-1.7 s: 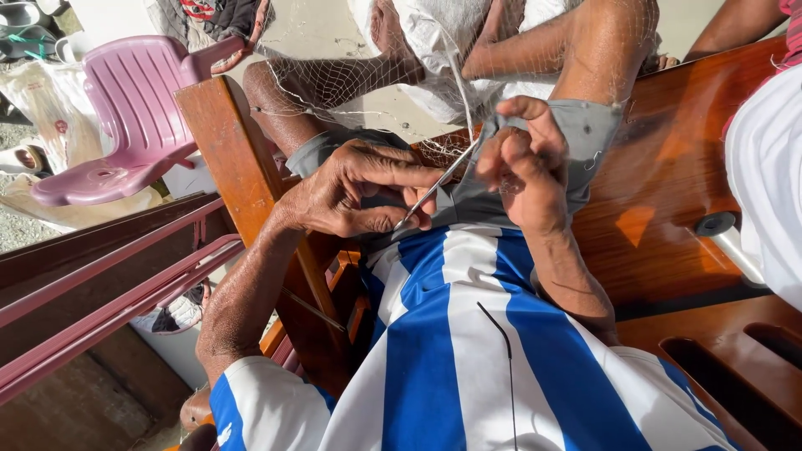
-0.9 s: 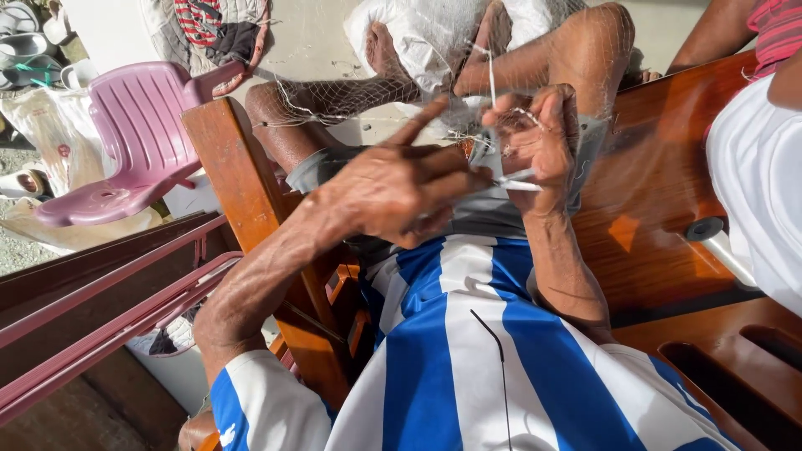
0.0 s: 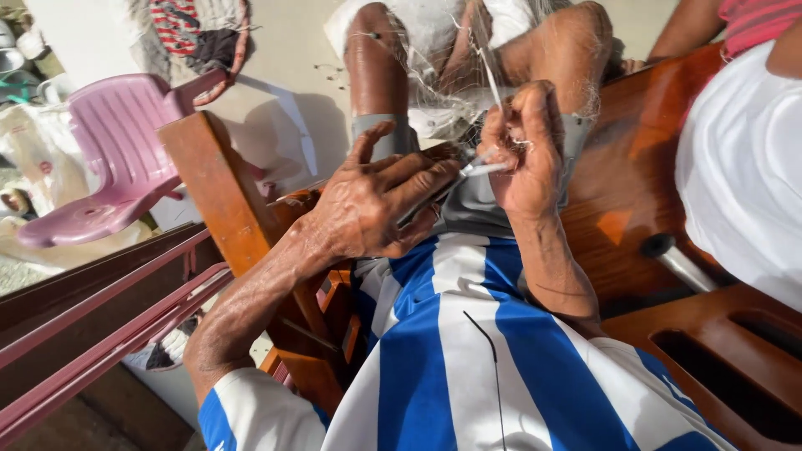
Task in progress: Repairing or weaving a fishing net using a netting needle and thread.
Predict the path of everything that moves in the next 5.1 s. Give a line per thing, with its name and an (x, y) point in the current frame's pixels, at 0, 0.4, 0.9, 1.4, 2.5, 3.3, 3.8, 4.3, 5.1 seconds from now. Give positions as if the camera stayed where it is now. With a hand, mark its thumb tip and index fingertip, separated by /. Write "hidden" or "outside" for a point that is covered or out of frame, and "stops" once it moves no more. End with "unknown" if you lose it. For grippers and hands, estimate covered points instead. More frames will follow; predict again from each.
small metal scissors: (469, 172) (477, 170) (484, 177) (484, 165) (486, 156) (472, 153) (445, 137) (430, 124) (406, 140)
white mesh fishing net: (482, 88) (499, 87) (495, 89) (493, 92) (490, 93) (482, 95) (486, 90) (456, 96) (396, 110)
left hand: (430, 206)/(456, 166) (448, 214)/(477, 164) (452, 216)/(484, 171) (440, 195)/(479, 158) (438, 189)/(474, 149) (437, 179)/(462, 141) (443, 188)/(447, 139) (429, 162)/(433, 114) (410, 149)/(402, 102)
right hand: (529, 99)/(516, 121) (599, 119)/(578, 120) (589, 123)/(567, 127) (582, 126)/(559, 129) (567, 135)/(549, 134) (552, 137)/(534, 139) (582, 116)/(560, 117) (535, 108)/(518, 115) (443, 193)/(440, 197)

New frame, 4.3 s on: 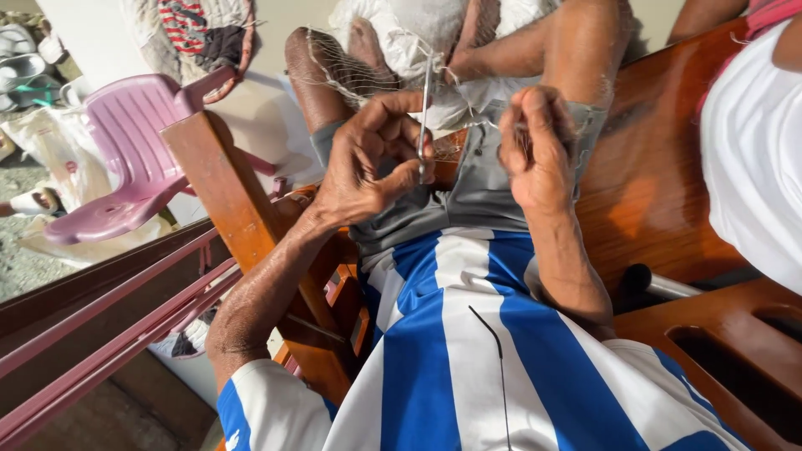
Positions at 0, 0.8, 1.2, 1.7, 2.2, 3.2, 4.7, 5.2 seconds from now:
small metal scissors: (424, 119) (401, 135) (394, 138) (390, 132) (391, 142) (363, 129) (391, 179) (435, 222)
white mesh fishing net: (451, 88) (391, 105) (450, 103) (413, 99) (462, 106) (414, 90) (435, 130) (438, 133)
left hand: (424, 158)/(426, 108) (406, 145)/(395, 97) (405, 179)/(395, 118) (404, 171)/(395, 111) (408, 195)/(393, 139) (387, 164)/(362, 113) (396, 222)/(395, 170) (402, 262)/(437, 223)
right hand: (536, 97)/(519, 105) (441, 188)/(440, 192) (605, 84)/(551, 146) (516, 139)/(457, 120) (581, 127)/(561, 113) (462, 133)/(448, 107) (541, 208)/(518, 218) (528, 211)/(516, 217)

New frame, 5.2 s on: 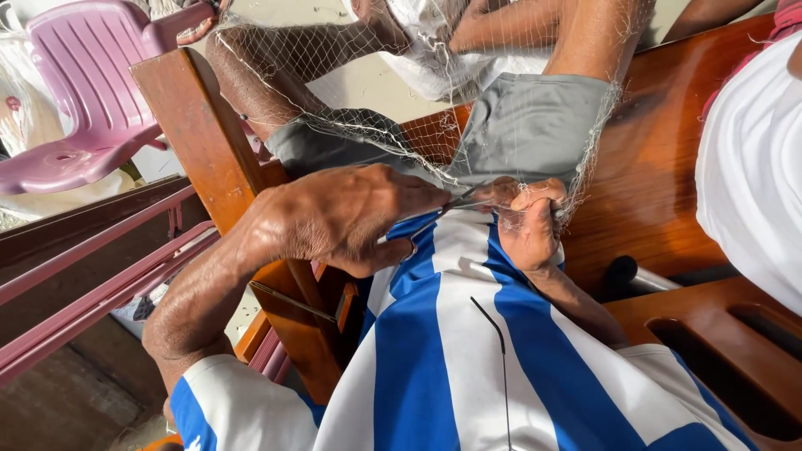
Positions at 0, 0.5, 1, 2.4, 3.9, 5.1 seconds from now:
small metal scissors: (449, 205) (458, 193) (381, 85) (379, 149) (461, 146) (446, 91)
white mesh fishing net: (451, 106) (455, 107) (465, 88) (440, 21) (429, 16) (447, 10)
left hand: (409, 247)/(449, 207) (412, 203)/(435, 205) (378, 140)/(402, 89) (364, 196)/(388, 141) (429, 194)/(463, 134) (418, 141)/(456, 86)
right hand: (539, 200)/(524, 205) (534, 196)/(493, 177) (549, 150)/(529, 168) outside/(449, 5) (530, 45)/(512, 30) (545, 71)/(569, 20)

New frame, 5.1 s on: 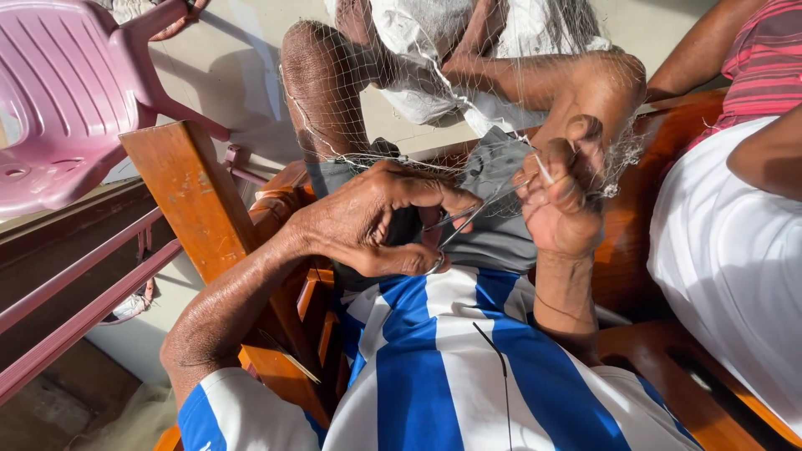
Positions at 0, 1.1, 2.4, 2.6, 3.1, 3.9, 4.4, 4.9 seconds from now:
small metal scissors: (471, 218) (443, 231) (499, 192) (504, 195) (501, 190) (511, 166) (511, 160) (489, 142)
white mesh fishing net: (464, 106) (451, 107) (515, 61) (519, 74) (508, 75) (511, 79) (513, 73) (524, 77)
left hand: (442, 262)/(480, 213) (414, 269)/(445, 224) (453, 233)/(514, 200) (457, 236)/(512, 208) (459, 231)/(524, 195) (468, 208)/(541, 163) (472, 197)/(534, 152) (447, 196)/(517, 151)
right hand: (553, 183)/(576, 134) (498, 149)/(487, 156) (585, 143)/(573, 167) (589, 151)/(570, 175) (582, 150)/(554, 161) (580, 165)/(558, 177) (566, 159)/(555, 169) (585, 188)/(581, 195)

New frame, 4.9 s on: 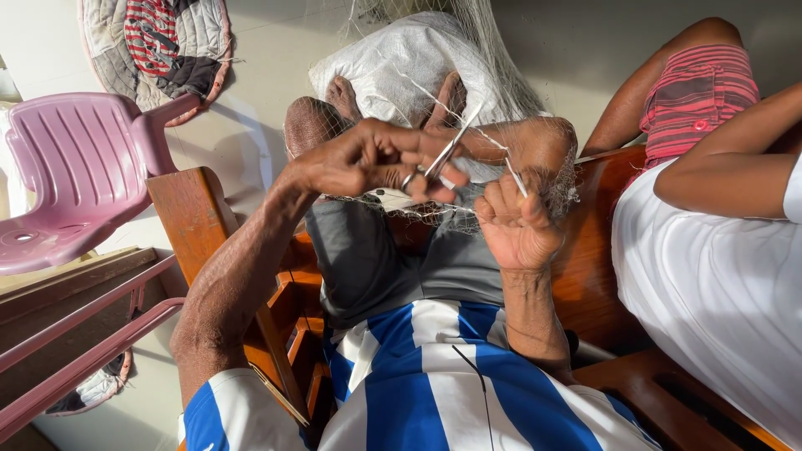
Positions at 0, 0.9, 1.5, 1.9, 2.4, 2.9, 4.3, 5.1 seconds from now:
small metal scissors: (444, 155) (429, 123) (301, 151) (51, 122) (360, 237) (444, 303) (458, 259) (512, 257)
white mesh fishing net: (470, 119) (431, 93) (410, 131) (384, 135) (443, 200) (397, 208) (480, 208) (503, 215)
left hand: (417, 199)/(465, 161) (415, 161)/(422, 119) (314, 150)/(293, 131) (99, 171)/(62, 166) (361, 231)/(364, 234) (427, 353)/(432, 351) (443, 282)/(452, 287) (512, 287)/(517, 261)
right hand: (529, 196)/(529, 206) (439, 126)/(431, 125) (471, 141)/(455, 133) (595, 172)/(582, 142) (511, 260)/(491, 248) (470, 260)/(439, 221) (643, 230)/(613, 192) (615, 270)/(612, 232)

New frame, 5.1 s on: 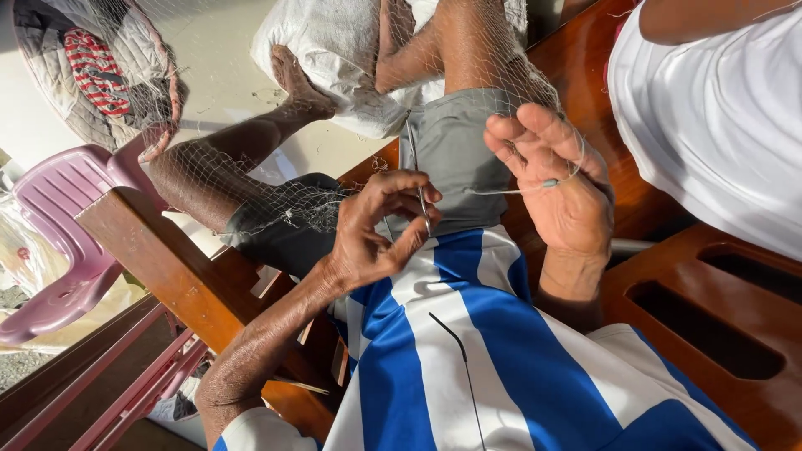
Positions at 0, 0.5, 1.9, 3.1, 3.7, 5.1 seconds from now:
small metal scissors: (417, 182) (417, 192) (465, 251) (441, 234) (424, 187) (423, 162)
white mesh fishing net: (388, 138) (404, 130) (376, 137) (351, 145) (319, 135) (304, 135)
left hand: (430, 215)/(422, 184) (436, 222)/(384, 150) (457, 295)/(470, 230) (417, 274)/(440, 215) (420, 238)/(410, 192) (388, 231)/(402, 180)
right hand: (544, 157)/(526, 112) (571, 167)/(555, 130) (567, 151)/(545, 134) (501, 153)/(452, 109) (470, 120)/(453, 43) (439, 119)/(424, 50)

